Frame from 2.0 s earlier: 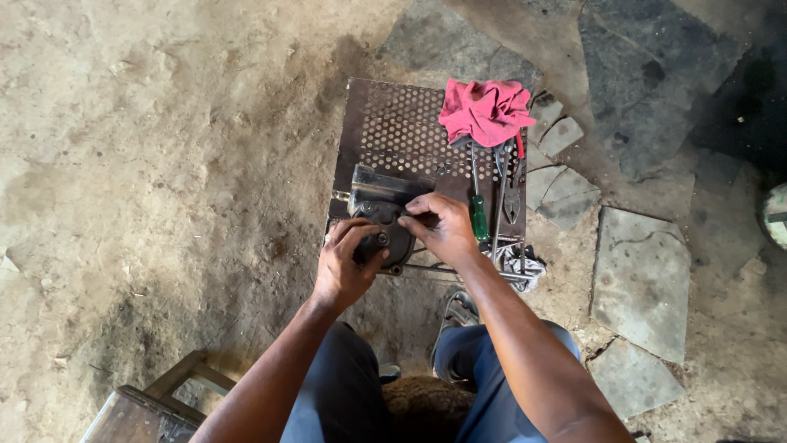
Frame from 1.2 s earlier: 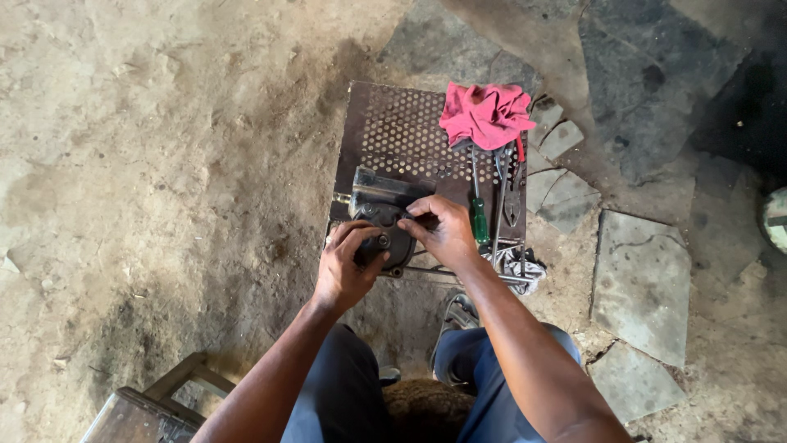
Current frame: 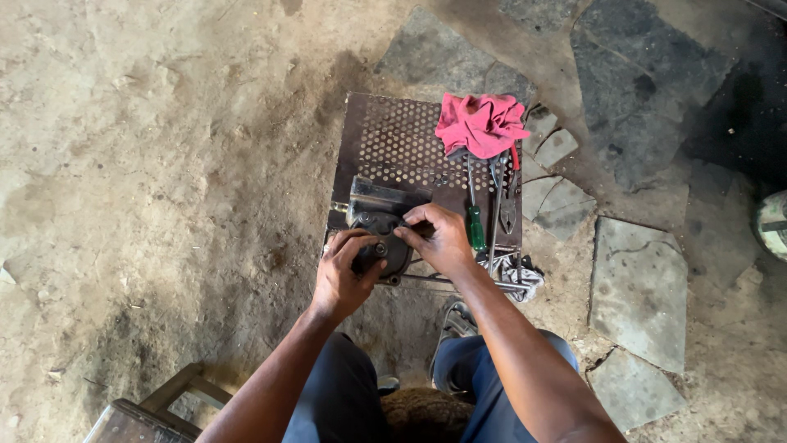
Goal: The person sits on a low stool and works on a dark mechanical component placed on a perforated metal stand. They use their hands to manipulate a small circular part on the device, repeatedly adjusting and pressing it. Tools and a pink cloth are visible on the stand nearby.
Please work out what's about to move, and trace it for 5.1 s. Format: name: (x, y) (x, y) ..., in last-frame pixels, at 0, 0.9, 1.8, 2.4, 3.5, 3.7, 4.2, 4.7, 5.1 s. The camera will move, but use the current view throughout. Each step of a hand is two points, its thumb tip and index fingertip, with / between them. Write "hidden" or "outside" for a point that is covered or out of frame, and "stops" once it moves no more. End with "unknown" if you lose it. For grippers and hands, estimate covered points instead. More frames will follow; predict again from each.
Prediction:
left hand: (382, 263)/(376, 239) (382, 264)/(376, 239) (382, 264)/(376, 240) (376, 270)/(374, 240) (369, 224)/(361, 213) (366, 225)/(363, 211) (375, 224)/(358, 216) (368, 225)/(363, 213) (375, 225)/(356, 213)

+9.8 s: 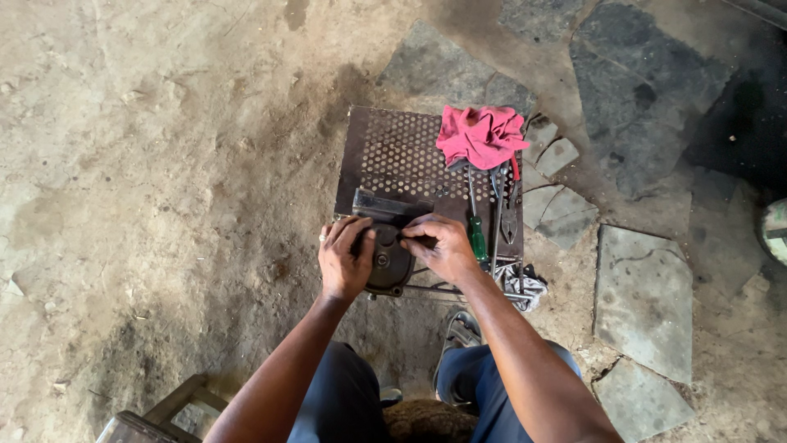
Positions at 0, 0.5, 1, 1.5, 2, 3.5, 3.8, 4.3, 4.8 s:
small steel bolt: hidden hidden hidden hidden (446, 195) (399, 275) (396, 289) stops
right hand: (404, 243)/(405, 232) (404, 244)/(404, 232) (403, 244)/(406, 233) (456, 207)/(459, 193) (446, 200)/(445, 191) (405, 279)/(402, 269) (400, 292)/(394, 282) (398, 303)/(394, 290) (390, 307)/(402, 289)

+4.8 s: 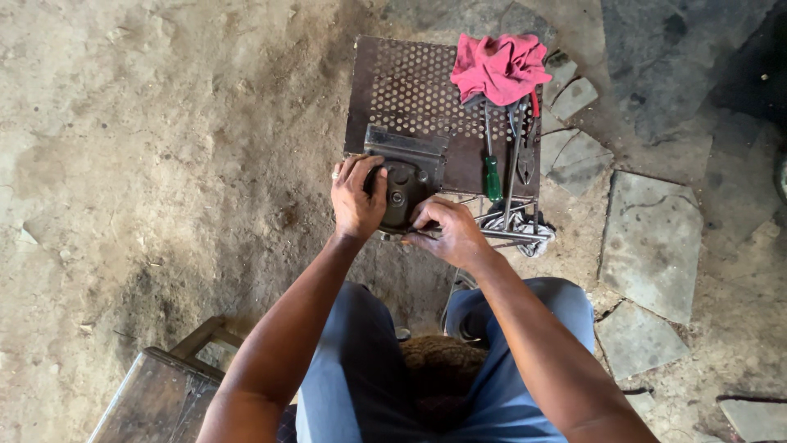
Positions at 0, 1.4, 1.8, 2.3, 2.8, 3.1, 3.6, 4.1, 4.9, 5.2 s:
right hand: (405, 245)/(418, 226) (421, 238)/(419, 226) (414, 238)/(423, 228) stops

